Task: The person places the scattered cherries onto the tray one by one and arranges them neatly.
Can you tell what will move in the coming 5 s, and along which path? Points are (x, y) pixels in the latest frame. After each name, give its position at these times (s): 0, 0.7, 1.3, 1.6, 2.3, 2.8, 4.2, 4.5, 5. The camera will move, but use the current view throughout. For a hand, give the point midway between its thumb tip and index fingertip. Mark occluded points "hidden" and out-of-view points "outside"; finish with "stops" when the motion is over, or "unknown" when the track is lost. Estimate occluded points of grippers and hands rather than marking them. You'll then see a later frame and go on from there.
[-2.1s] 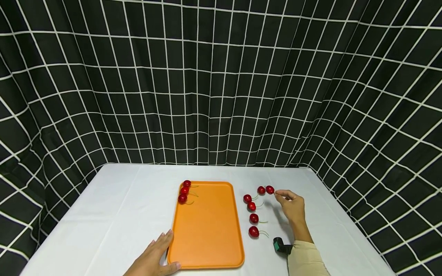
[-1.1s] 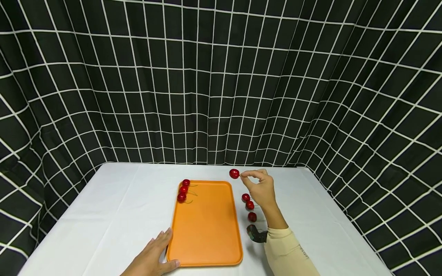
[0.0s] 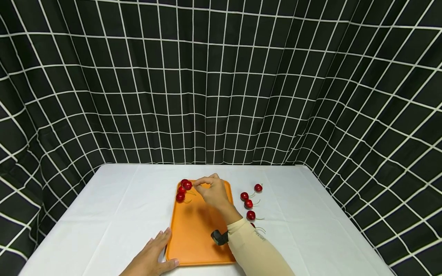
red cherry with stem: (187, 185) (180, 198) (179, 206) stops
right hand: (198, 186) (189, 198) (189, 204) (189, 204) (189, 203) (195, 184) (263, 165) (268, 176) (266, 183)

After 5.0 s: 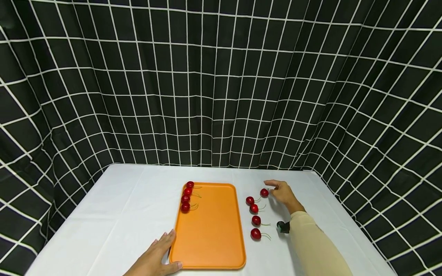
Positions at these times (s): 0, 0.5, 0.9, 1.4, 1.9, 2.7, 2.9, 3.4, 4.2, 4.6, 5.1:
red cherry with stem: (264, 193) (264, 193) (264, 193) (263, 194) (264, 193) (249, 170) (242, 169) (216, 172) (182, 190) (181, 202) (182, 214)
right hand: (272, 187) (270, 190) (269, 192) (273, 192) (273, 193) (260, 170) (253, 169) (227, 173) (193, 188) (190, 201) (191, 211)

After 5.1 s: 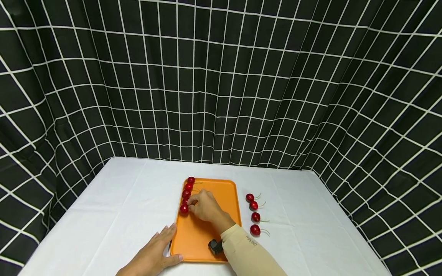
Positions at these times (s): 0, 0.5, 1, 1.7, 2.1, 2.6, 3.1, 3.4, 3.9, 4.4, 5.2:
red cherry with stem: (255, 230) (255, 230) (255, 230) (255, 230) (255, 230) (255, 230) (255, 230) (255, 230) (255, 230) (255, 223) (254, 208)
right hand: (192, 206) (192, 207) (194, 208) (210, 191) (245, 195) (264, 214) (267, 227) (266, 231) (266, 232) (267, 225) (267, 211)

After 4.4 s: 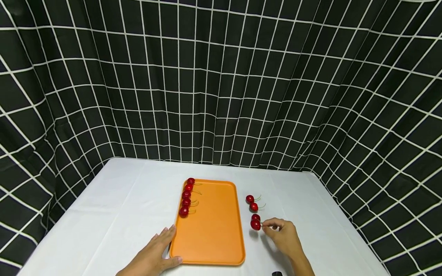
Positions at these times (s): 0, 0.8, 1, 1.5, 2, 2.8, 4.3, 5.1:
red cherry with stem: (256, 225) (255, 210) (250, 209) (225, 201) (202, 201) (189, 209) (182, 221) (182, 221)
right hand: (267, 227) (268, 213) (262, 211) (237, 203) (213, 203) (199, 210) (192, 221) (206, 208)

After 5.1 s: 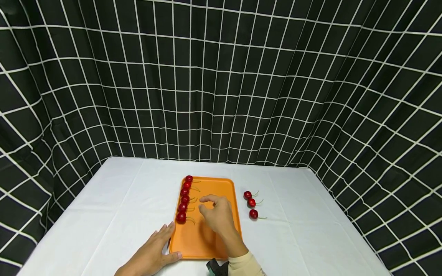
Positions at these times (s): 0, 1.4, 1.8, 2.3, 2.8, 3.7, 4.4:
red cherry with stem: (253, 214) (253, 214) (253, 214) (253, 214) (254, 213) (257, 205) (254, 195)
right hand: (204, 204) (268, 204) (266, 211) (264, 213) (262, 215) (266, 207) (263, 196)

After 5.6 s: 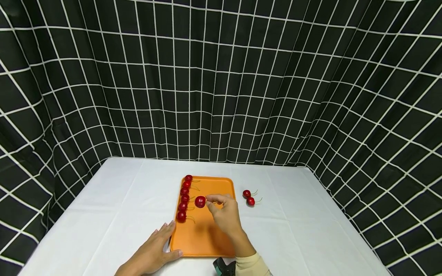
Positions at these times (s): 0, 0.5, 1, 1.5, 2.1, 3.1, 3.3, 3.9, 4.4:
red cherry with stem: (200, 202) (190, 209) (183, 219) (180, 225) stops
right hand: (210, 201) (198, 208) (193, 218) (191, 222) (190, 223) (229, 181) (250, 171) (270, 182) (263, 198)

